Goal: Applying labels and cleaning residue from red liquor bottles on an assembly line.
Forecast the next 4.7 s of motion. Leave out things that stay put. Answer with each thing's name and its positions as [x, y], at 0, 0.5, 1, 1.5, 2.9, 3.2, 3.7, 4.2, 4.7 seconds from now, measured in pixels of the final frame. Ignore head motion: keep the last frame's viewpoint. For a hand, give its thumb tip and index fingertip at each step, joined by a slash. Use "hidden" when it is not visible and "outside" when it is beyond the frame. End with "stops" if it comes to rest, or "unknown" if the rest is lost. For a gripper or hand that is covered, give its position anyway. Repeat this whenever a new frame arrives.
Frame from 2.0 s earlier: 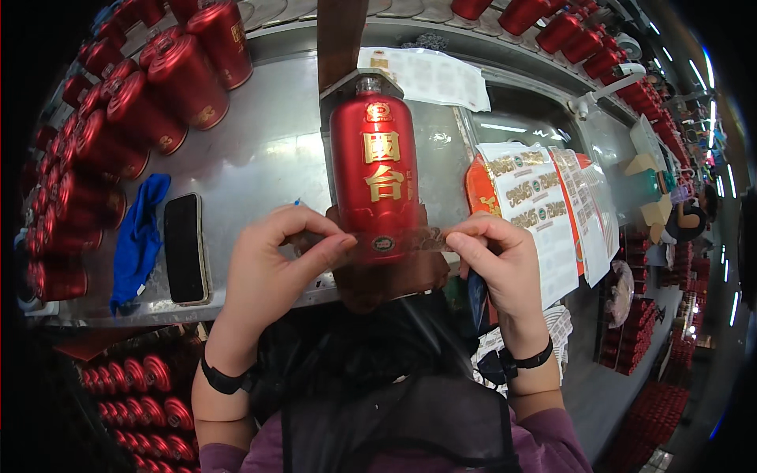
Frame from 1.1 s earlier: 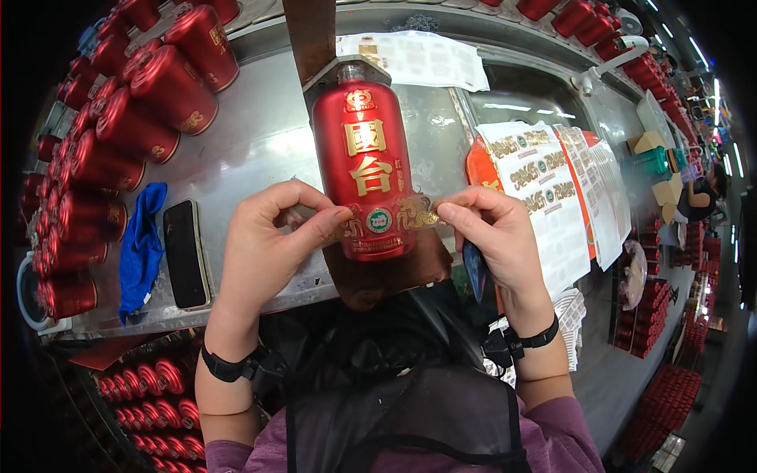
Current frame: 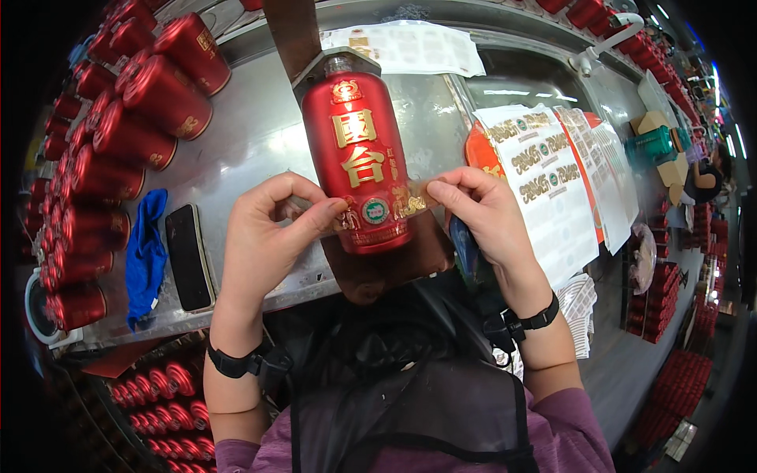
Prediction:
gold dragon label strip: [375, 210] [373, 211] [367, 212] [356, 212] [363, 206] [360, 206] [358, 206] [351, 206] [343, 202]
blue plastic scraper: [462, 246] [444, 248] [440, 248] [461, 245] [451, 228] [446, 240] [442, 255] [434, 253] [463, 158]
left hand: [332, 207]/[328, 207] [372, 204]/[316, 132] [367, 199]/[317, 131] [384, 252]/[295, 144] [363, 189]/[304, 131] [382, 216]/[298, 130] [373, 254]/[290, 141] [366, 251]/[288, 140] [352, 244]/[291, 147]
right hand: [433, 188]/[426, 184] [399, 199]/[397, 149] [396, 197]/[390, 153] [415, 203]/[413, 194] [418, 179]/[418, 156] [411, 184]/[408, 158] [400, 206]/[395, 165] [391, 201]/[382, 160] [452, 161]/[440, 141]

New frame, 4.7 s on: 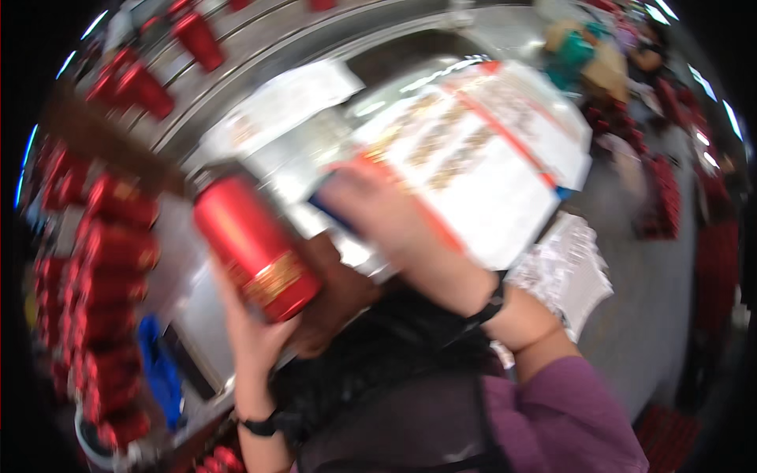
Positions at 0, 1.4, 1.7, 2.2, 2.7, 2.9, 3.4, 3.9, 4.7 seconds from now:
gold dragon label strip: [272, 280] [289, 276] [288, 279] [299, 272] [290, 277] [289, 273] [280, 280] [279, 278] [288, 270]
blue plastic scraper: [335, 201] [348, 202] [372, 201] [384, 217] [388, 220] [384, 223] [377, 233] [381, 236] [370, 243]
left hand: [297, 311]/[212, 257] [299, 315]/[209, 257] [316, 309]/[213, 258] [269, 285]/[250, 250] [328, 308]/[234, 256] [322, 311]/[232, 271] [278, 305]/[260, 295] [282, 304]/[267, 301] [279, 279]/[222, 243]
right hand: [323, 211]/[309, 197] [340, 215]/[339, 201] [364, 210]/[363, 192] [384, 221]/[377, 201] [387, 222]/[380, 200] [383, 227]/[376, 202] [376, 238]/[368, 212] [380, 242]/[373, 217] [370, 244]/[363, 221]

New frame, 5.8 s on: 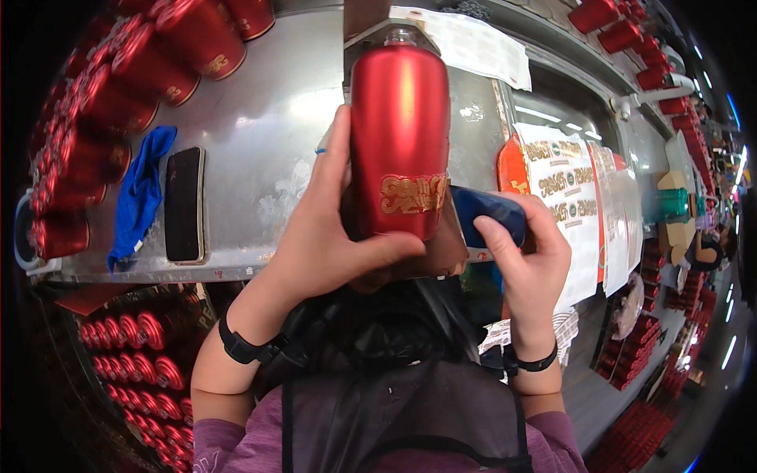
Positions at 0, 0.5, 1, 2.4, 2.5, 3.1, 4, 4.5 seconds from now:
gold dragon label strip: [413, 193] [424, 194] [418, 188] [407, 193] [408, 192] [410, 192] [412, 191] [396, 192]
blue plastic scraper: [486, 216] [400, 250] [427, 211] [417, 235] [422, 233] [439, 223] [417, 247] [429, 214]
left hand: [415, 234]/[347, 109] [425, 240]/[350, 110] [428, 249]/[351, 113] [402, 233]/[360, 107] [400, 235]/[356, 109] unknown
right hand: [478, 224]/[488, 198] [425, 272]/[396, 244] [452, 236]/[426, 197] [458, 239]/[442, 212] [458, 241]/[443, 213] [470, 227]/[455, 199] [448, 259]/[428, 236] [451, 237]/[444, 207]

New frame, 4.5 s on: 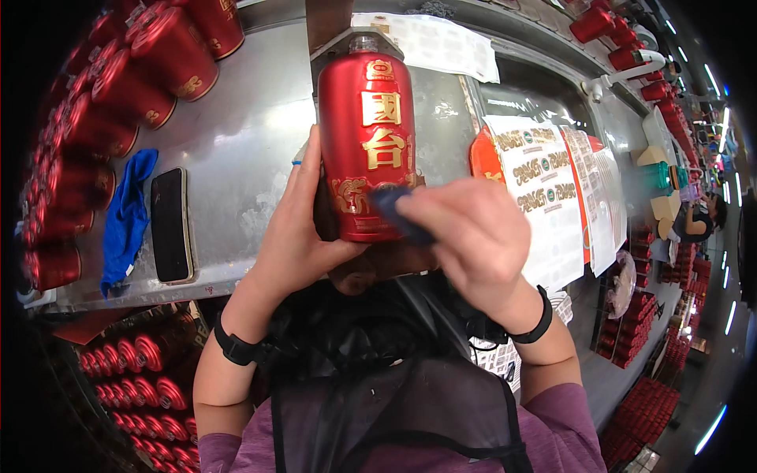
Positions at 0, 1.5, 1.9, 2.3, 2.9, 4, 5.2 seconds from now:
red liquor bottle with gold characters: [368, 143] [360, 142] [356, 143] [356, 144] [359, 144] [362, 143] [343, 145]
gold dragon label strip: [369, 196] [364, 196] [365, 192] [361, 198] [370, 195] [376, 196] [343, 196]
blue plastic scraper: [400, 213] [486, 219] [483, 213] [485, 216] [480, 221] [454, 202] [471, 208]
left hand: [365, 235]/[316, 123] [374, 196]/[334, 117] [382, 188]/[333, 115] [376, 204]/[337, 116] [382, 182]/[344, 112] [370, 248]/[307, 135] [349, 238]/[329, 160]
right hand: [425, 234]/[412, 205] [472, 228]/[487, 209] [467, 222]/[482, 202] [473, 224]/[484, 204] [468, 229]/[479, 209] [453, 210]/[458, 183] [496, 156]/[457, 181]

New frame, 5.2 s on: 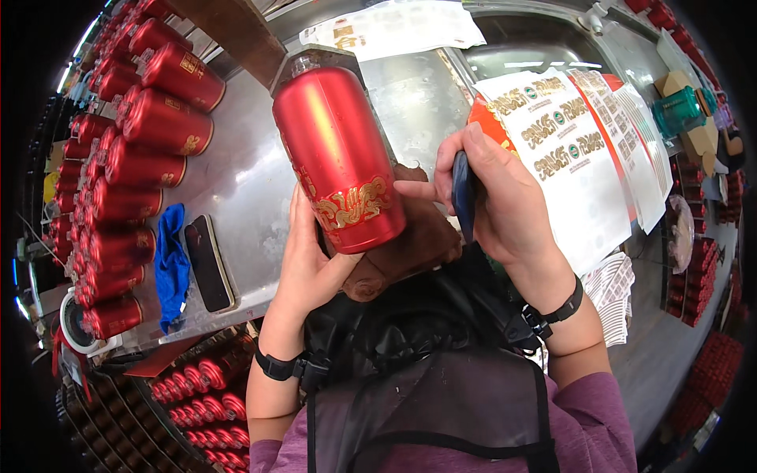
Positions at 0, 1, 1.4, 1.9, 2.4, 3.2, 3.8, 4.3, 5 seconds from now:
gold dragon label strip: [351, 205] [357, 203] [360, 202] [375, 198] [380, 195] [359, 196] [370, 196] [379, 196] [374, 200]
blue plastic scraper: [464, 193] [461, 209] [465, 205] [473, 167] [349, 141] [340, 207] [333, 237] [359, 126] [400, 127]
right hand: [478, 126]/[441, 167] [477, 142]/[435, 184] [482, 140]/[440, 181] [469, 123]/[450, 117] [351, 145]/[320, 118] [330, 189]/[308, 170] [340, 234]/[303, 207] [347, 111]/[327, 98] [392, 108]/[366, 106]

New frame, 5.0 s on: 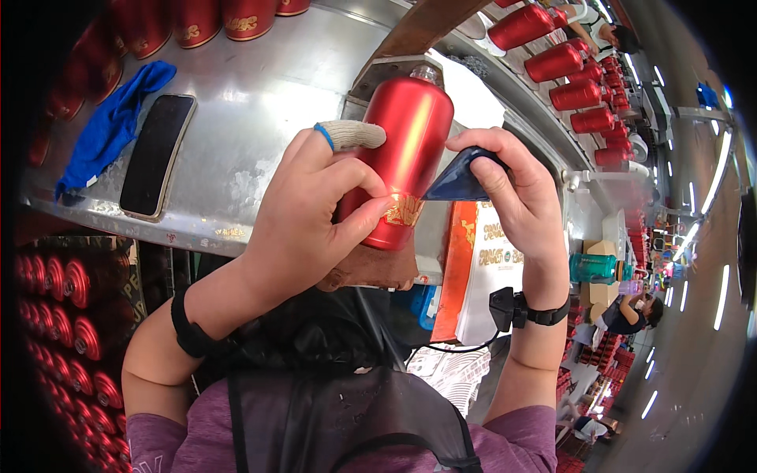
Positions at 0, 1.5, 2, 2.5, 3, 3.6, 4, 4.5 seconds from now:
red liquor bottle with gold characters: [399, 158] [394, 156] [389, 155] [387, 150] [379, 151] [396, 160] [396, 156] [391, 156]
gold dragon label strip: [403, 209] [419, 221] [430, 214] [434, 204] [408, 192] [418, 212] [392, 250] [412, 200]
blue plastic scraper: [465, 177] [464, 265] [477, 266] [490, 273] [521, 175] [540, 161] [469, 241] [468, 233]
left hand: [374, 205]/[370, 194] [377, 252]/[371, 133] [365, 246]/[355, 127] [372, 237]/[358, 105] [363, 235]/[356, 108] [376, 234]/[373, 111] [374, 233]/[373, 108] [373, 233]/[366, 103]
right hand: [472, 163]/[454, 145] [438, 231]/[431, 216] [453, 227]/[449, 213] [471, 237]/[469, 194] [518, 159]/[518, 173] [528, 136]/[527, 154] [431, 168]/[427, 184] [438, 186]/[426, 157]

